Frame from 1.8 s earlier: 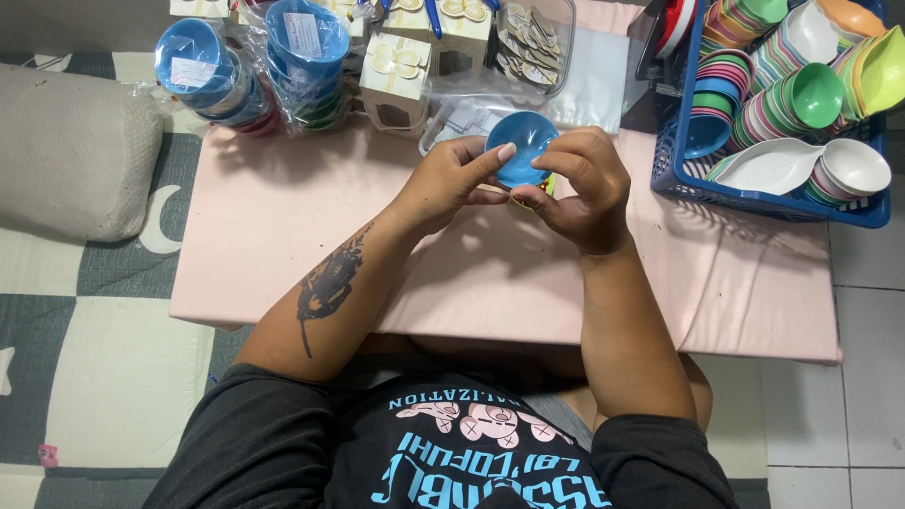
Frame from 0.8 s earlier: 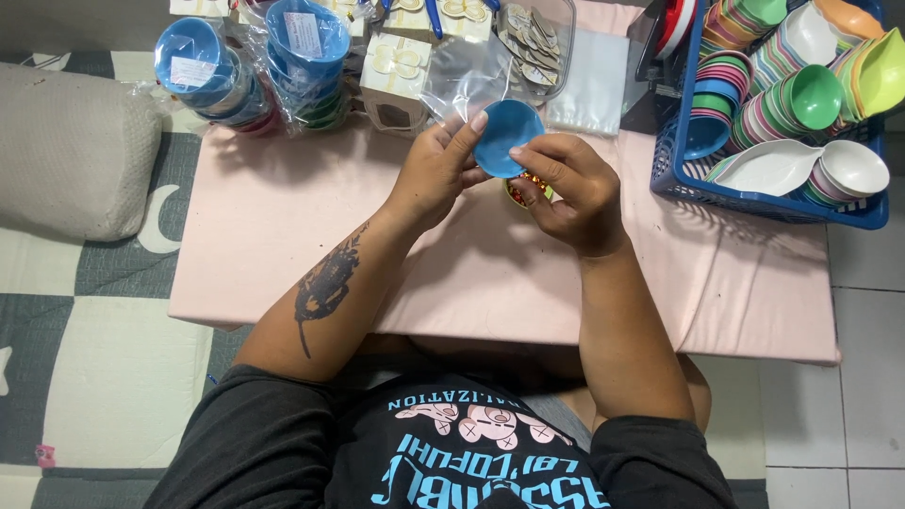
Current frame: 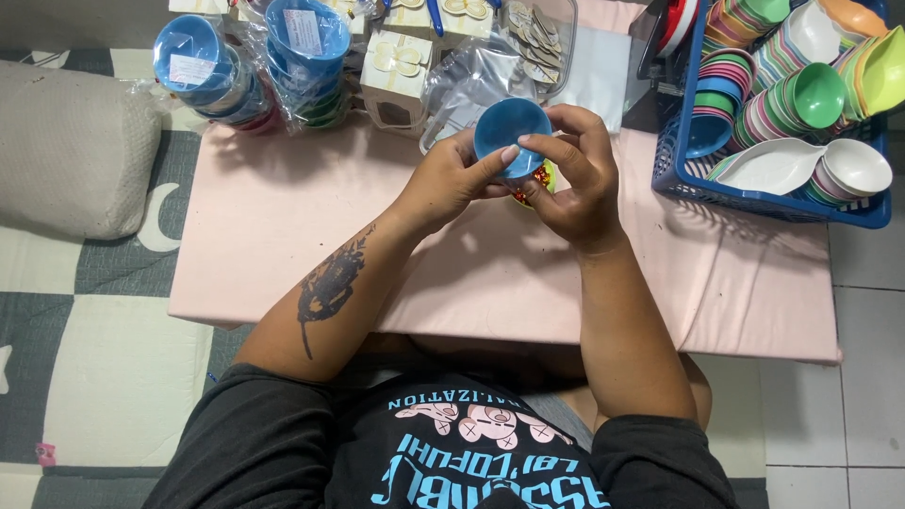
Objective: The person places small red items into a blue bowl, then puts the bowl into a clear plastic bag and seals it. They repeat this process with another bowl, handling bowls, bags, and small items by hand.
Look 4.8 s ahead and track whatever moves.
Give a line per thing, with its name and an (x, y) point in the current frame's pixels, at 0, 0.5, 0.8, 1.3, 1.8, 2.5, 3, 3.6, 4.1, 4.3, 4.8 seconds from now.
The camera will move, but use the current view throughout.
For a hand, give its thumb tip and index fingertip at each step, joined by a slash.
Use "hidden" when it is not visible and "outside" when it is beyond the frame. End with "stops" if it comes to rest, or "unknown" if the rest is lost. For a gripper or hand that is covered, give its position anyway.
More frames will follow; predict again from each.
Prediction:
small blue bowl: (512, 137) (484, 157) (479, 155) (491, 136) (499, 134) (480, 159) (489, 147) (499, 138) (480, 150) (479, 146) (417, 103)
clear plastic bag: (481, 93) (476, 120) (455, 114) (478, 113) (486, 104) (473, 138) (483, 134) (490, 134) (477, 147) (476, 146) (420, 119)
left hand: (520, 148)/(519, 142) (451, 116)/(482, 81) (460, 119)/(484, 86) (498, 143)/(503, 106) (523, 159)/(520, 126) (456, 115)/(489, 92) (493, 144)/(502, 98) (496, 144)/(508, 103) (475, 132)/(489, 98) (480, 135)/(490, 99) (407, 93)/(406, 37)
right hand: (510, 172)/(522, 141) (502, 179)/(506, 166) (500, 179)/(512, 158) (516, 167)/(534, 161) (507, 165)/(531, 170) (489, 194)/(519, 204) (502, 178)/(538, 208) (505, 167)/(508, 168) (498, 179)/(513, 169) (499, 178)/(515, 163) (526, 164)/(523, 144)

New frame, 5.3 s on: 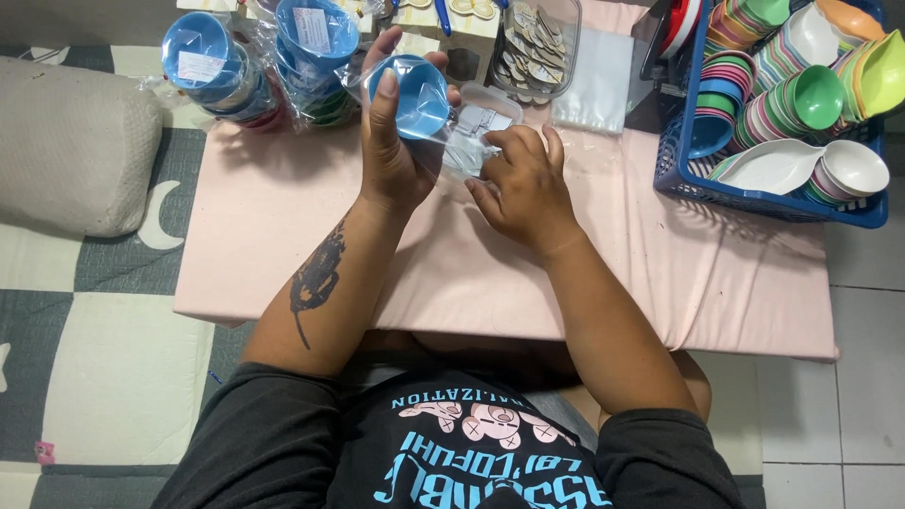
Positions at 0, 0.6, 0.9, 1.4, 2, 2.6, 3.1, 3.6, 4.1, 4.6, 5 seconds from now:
small blue bowl: (410, 96) (424, 103) (428, 102) (436, 114) (447, 125) (456, 129) (461, 127) (455, 122) (467, 130) (478, 136) (478, 131)
clear plastic bag: (417, 109) (428, 117) (427, 110) (443, 119) (452, 128) (460, 132) (468, 131) (463, 128) (473, 134) (488, 137) (491, 135)
small white paper label: hidden hidden (486, 158) (504, 161) (505, 156) (498, 161) (505, 154) (500, 136) (498, 143) (500, 145) (481, 137)
left hand: (391, 79)/(397, 36) (414, 83)/(418, 43) (424, 87)/(411, 41) (440, 109)/(401, 55) (455, 126)/(405, 66) (466, 132)/(416, 69) (474, 132)/(421, 72) (466, 123)/(413, 67) (478, 127)/(434, 74) (491, 134)/(451, 79) (471, 122)/(441, 76)
right hand: (471, 183)/(486, 179) (462, 190)/(477, 174) (496, 161)/(491, 154) (516, 152)/(515, 149) (512, 156)/(505, 151) (511, 161)/(499, 148) (523, 150)/(524, 140) (531, 155)/(520, 131) (514, 166)/(519, 138) (516, 154)/(523, 144) (530, 155)/(526, 154)

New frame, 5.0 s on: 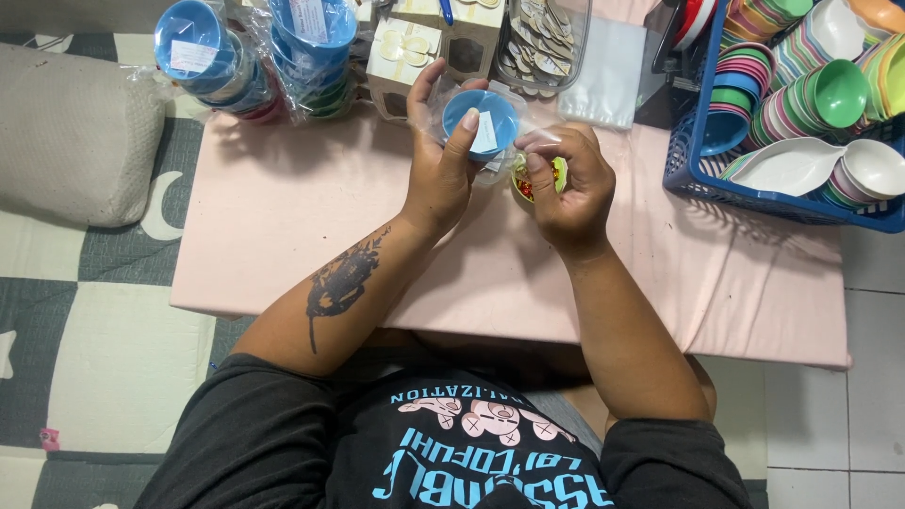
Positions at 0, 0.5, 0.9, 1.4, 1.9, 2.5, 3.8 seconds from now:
small blue bowl: (479, 126) (492, 130) (519, 135) (501, 139) (506, 132) (504, 131) (500, 141)
clear plastic bag: (492, 130) (493, 129) (519, 135) (502, 134) (510, 132) (510, 130) (520, 135)
small white paper label: (482, 131) (491, 125) (518, 133) (503, 139) (504, 138) (503, 141) (500, 152)
left hand: (472, 116)/(442, 67) (493, 136)/(445, 58) (483, 103)/(500, 90) (465, 100)/(484, 85) (481, 105)/(501, 93) (491, 110)/(504, 91) (531, 165)/(511, 96)
right hand: (532, 151)/(528, 150) (544, 140)/(543, 133) (576, 124)/(572, 124) (534, 139)/(541, 131) (553, 136)/(548, 121) (549, 133)/(548, 126) (556, 129)/(554, 129)

